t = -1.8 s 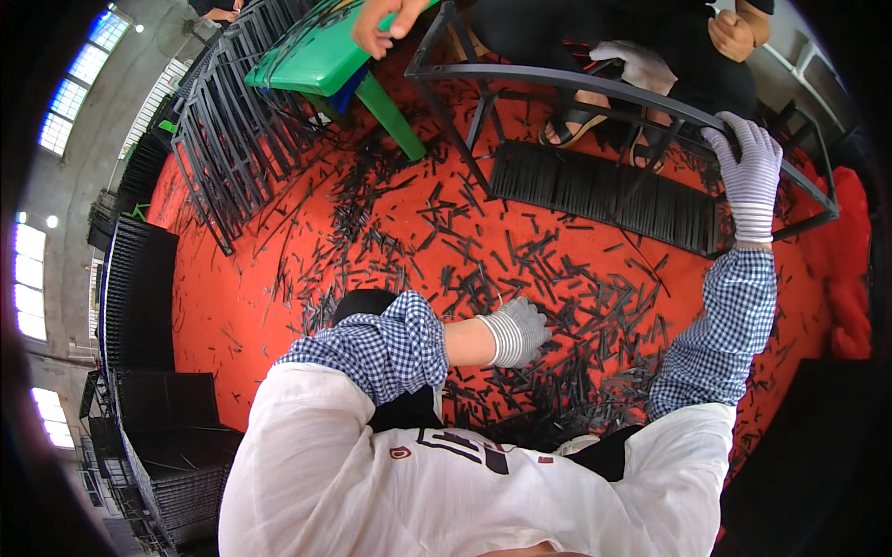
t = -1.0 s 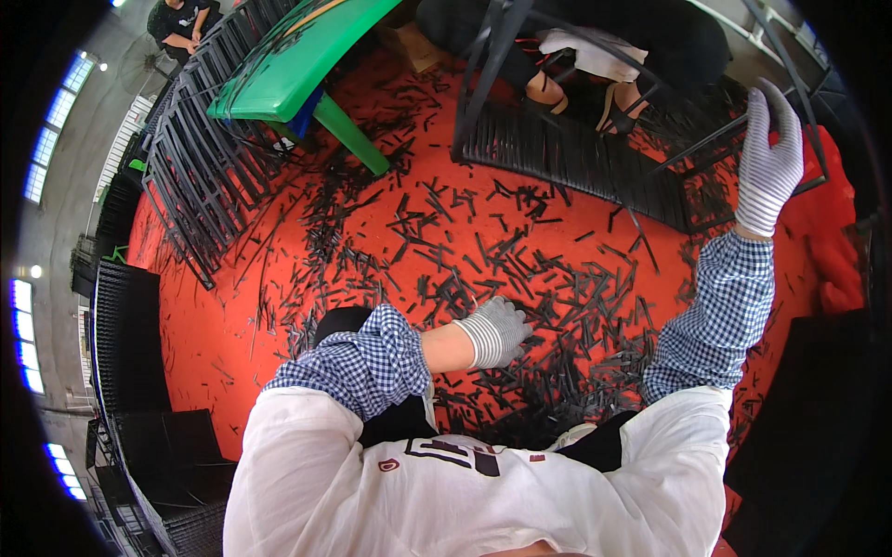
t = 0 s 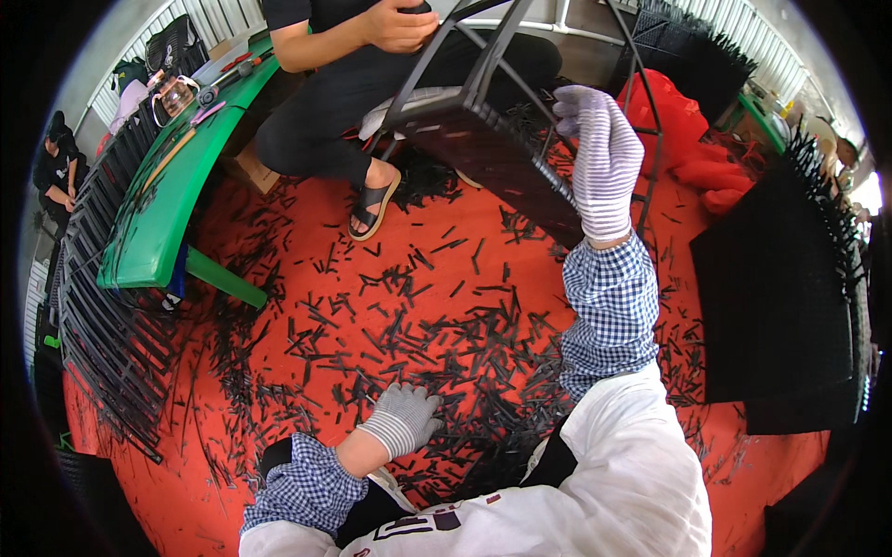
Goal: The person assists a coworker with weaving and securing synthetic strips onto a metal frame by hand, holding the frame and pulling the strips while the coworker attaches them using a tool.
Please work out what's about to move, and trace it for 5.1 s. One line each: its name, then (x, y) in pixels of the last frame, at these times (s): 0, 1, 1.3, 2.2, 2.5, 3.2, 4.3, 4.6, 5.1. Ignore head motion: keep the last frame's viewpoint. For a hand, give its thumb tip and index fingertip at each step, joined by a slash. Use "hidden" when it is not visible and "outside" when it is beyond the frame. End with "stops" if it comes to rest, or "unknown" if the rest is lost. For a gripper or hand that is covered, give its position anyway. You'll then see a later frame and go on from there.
right hand: (587, 97)/(566, 95) (439, 171)/(455, 170) (434, 174)/(450, 170) (410, 202)/(427, 198) (445, 181)/(444, 173) (461, 177)/(456, 173) (452, 196)/(462, 189) (455, 193)/(457, 189) (462, 188)/(463, 185)

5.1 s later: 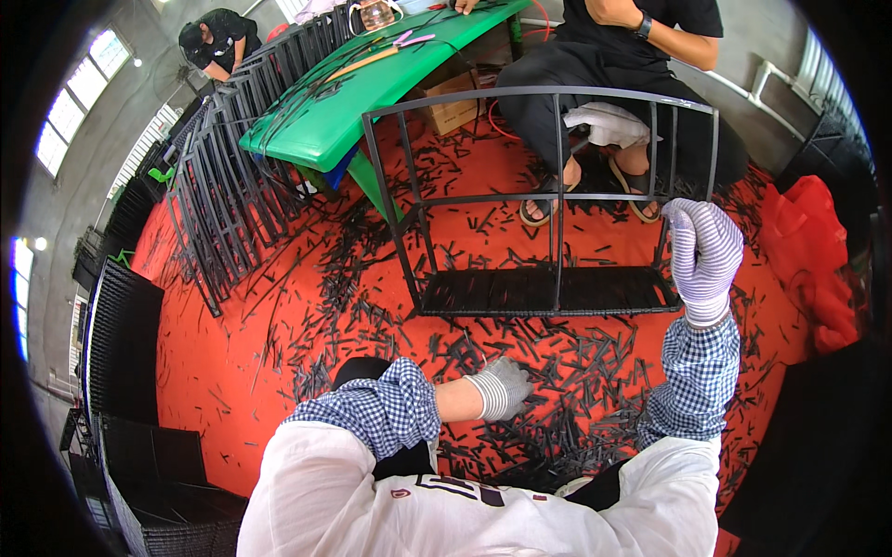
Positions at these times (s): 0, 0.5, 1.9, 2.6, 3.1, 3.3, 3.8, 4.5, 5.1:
bunch of long black synthetic strips: hidden hidden (285, 283) (285, 283) (285, 283) (285, 283) (285, 283) (285, 283) (300, 299)
left hand: (520, 405)/(524, 383) (525, 399)/(525, 382) (338, 361)/(319, 357) (393, 346)/(397, 338) (363, 429)/(363, 426) (358, 435)/(357, 434) (337, 437)/(340, 441) (286, 251)/(282, 246) (281, 306)/(280, 308)
right hand: (676, 208)/(677, 206) (682, 202)/(677, 206) (423, 346)/(428, 338) (516, 345)/(521, 338) (525, 208)/(519, 200) (456, 223)/(455, 214) (271, 317)/(278, 309) (309, 263)/(324, 265) (314, 293)/(326, 294)

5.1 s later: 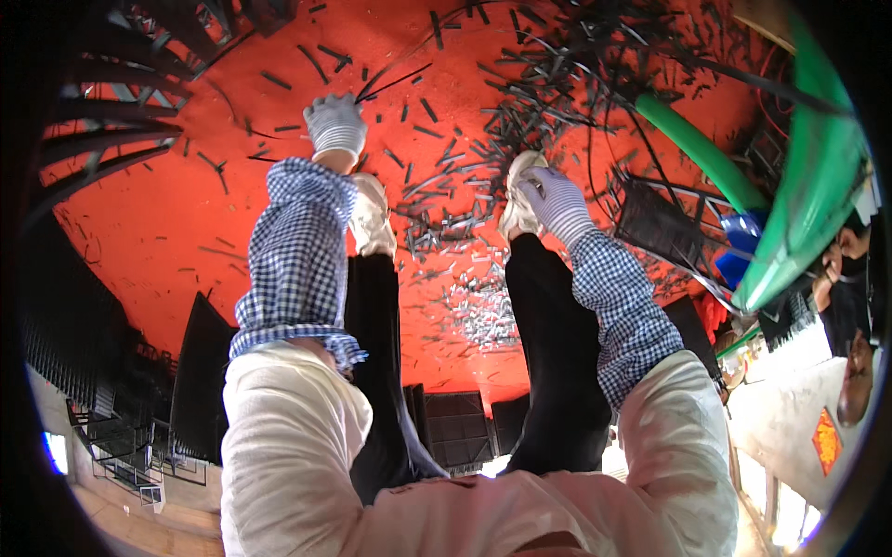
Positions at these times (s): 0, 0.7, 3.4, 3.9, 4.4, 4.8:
bunch of long black synthetic strips: (390, 77) (241, 401) outside (700, 517) (697, 520) (709, 481)
left hand: (360, 103)/(349, 100) (221, 528)/(228, 529) unknown
right hand: (523, 179)/(530, 171) (471, 480)/(473, 460) (707, 541)/(709, 539) (717, 538)/(721, 535) (711, 529)/(716, 526) (710, 489)/(714, 488)

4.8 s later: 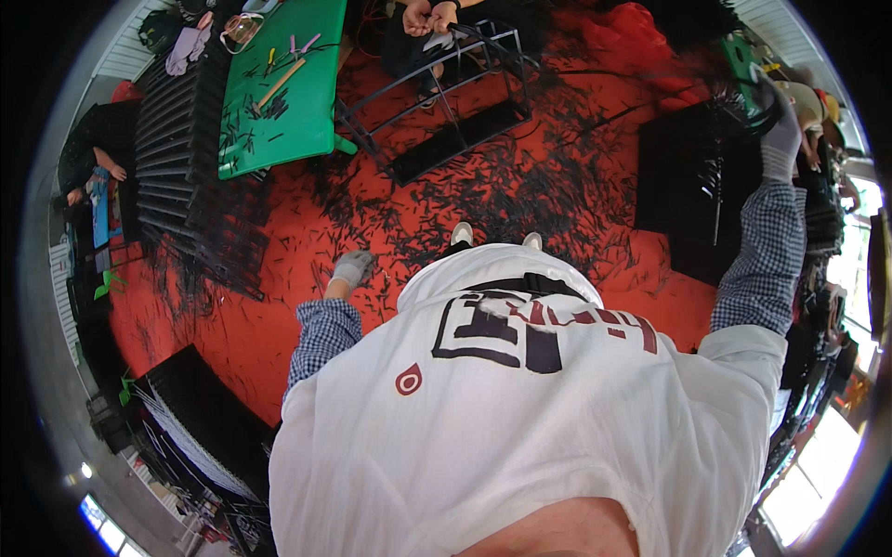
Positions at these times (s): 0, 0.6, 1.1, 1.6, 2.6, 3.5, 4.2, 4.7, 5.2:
bunch of long black synthetic strips: (697, 86) (665, 199) (625, 237) (592, 232) hidden hidden hidden hidden hidden
left hand: (369, 249)/(373, 261) (434, 267)/(435, 272) (445, 281)/(447, 282) (447, 274)/(452, 274) (440, 275)/(441, 276) (449, 268)/(450, 271) (439, 264)/(436, 263) (311, 11)/(247, 10) (264, 18)/(206, 33)
right hand: (763, 90)/(763, 78) (689, 169)/(685, 159) (645, 221)/(641, 209) (628, 233)/(621, 216) (617, 223)/(614, 220) (625, 256)/(622, 253) (616, 237)/(617, 239) (566, 95)/(574, 74) (362, 11)/outside

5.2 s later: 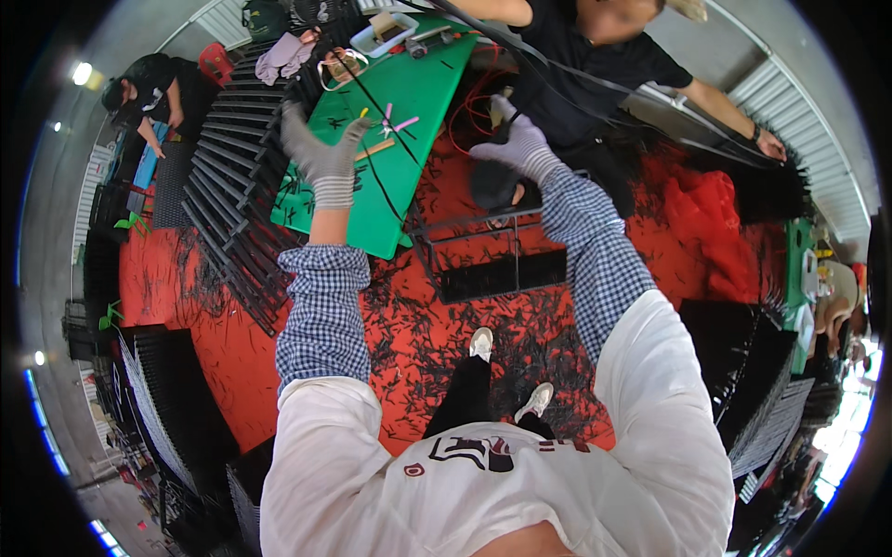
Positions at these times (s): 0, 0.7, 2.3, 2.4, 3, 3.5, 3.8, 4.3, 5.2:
bunch of long black synthetic strips: (383, 118) (423, 189) (411, 425) (405, 425) (401, 418) (425, 422) (337, 390) (392, 389) hidden
left hand: (367, 115)/(294, 102) (432, 143)/(445, 162) (239, 401)/(246, 401) (238, 400)/(245, 401) (180, 358)/(183, 360) (124, 383)/(127, 374) (178, 419)/(189, 408) (407, 451)/(404, 448) (484, 465)/(477, 465)
right hand: (478, 150)/(503, 96) (471, 274)/(453, 294) (515, 489)/(518, 483) (514, 493)/(517, 486) (549, 501)/(552, 496) (592, 492)/(599, 486) (576, 486)/(584, 472) (541, 466)/(546, 455) (663, 366)/(662, 368)

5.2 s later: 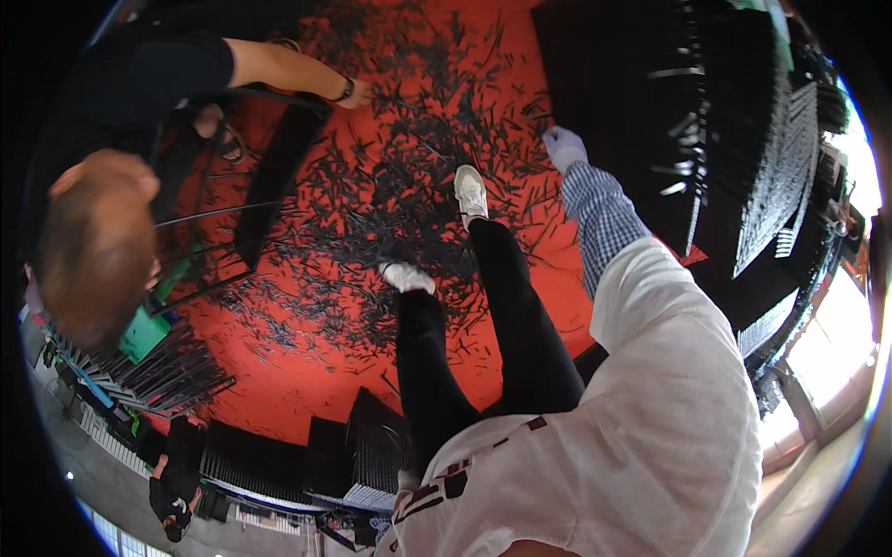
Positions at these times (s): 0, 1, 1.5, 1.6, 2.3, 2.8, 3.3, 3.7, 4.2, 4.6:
bunch of long black synthetic strips: hidden (470, 316) (332, 347) (330, 382) (412, 517) (412, 556) (365, 550) (347, 550) (262, 544) (198, 537)
left hand: (386, 422)/(383, 422) (423, 407)/(423, 410) (350, 387)/(350, 374) (333, 403)/(332, 389) (410, 521)/(412, 515) (412, 523)/(418, 521) (380, 535)/(384, 530) (341, 536)/(336, 528) (271, 538)/(263, 531) (198, 535)/(199, 529)
right hand: (544, 131)/(548, 133) (504, 202)/(511, 203) (564, 337)/(564, 325) (554, 373)/(549, 360) outside outside outside outside (255, 556)/(261, 550) (208, 549)/(191, 530)

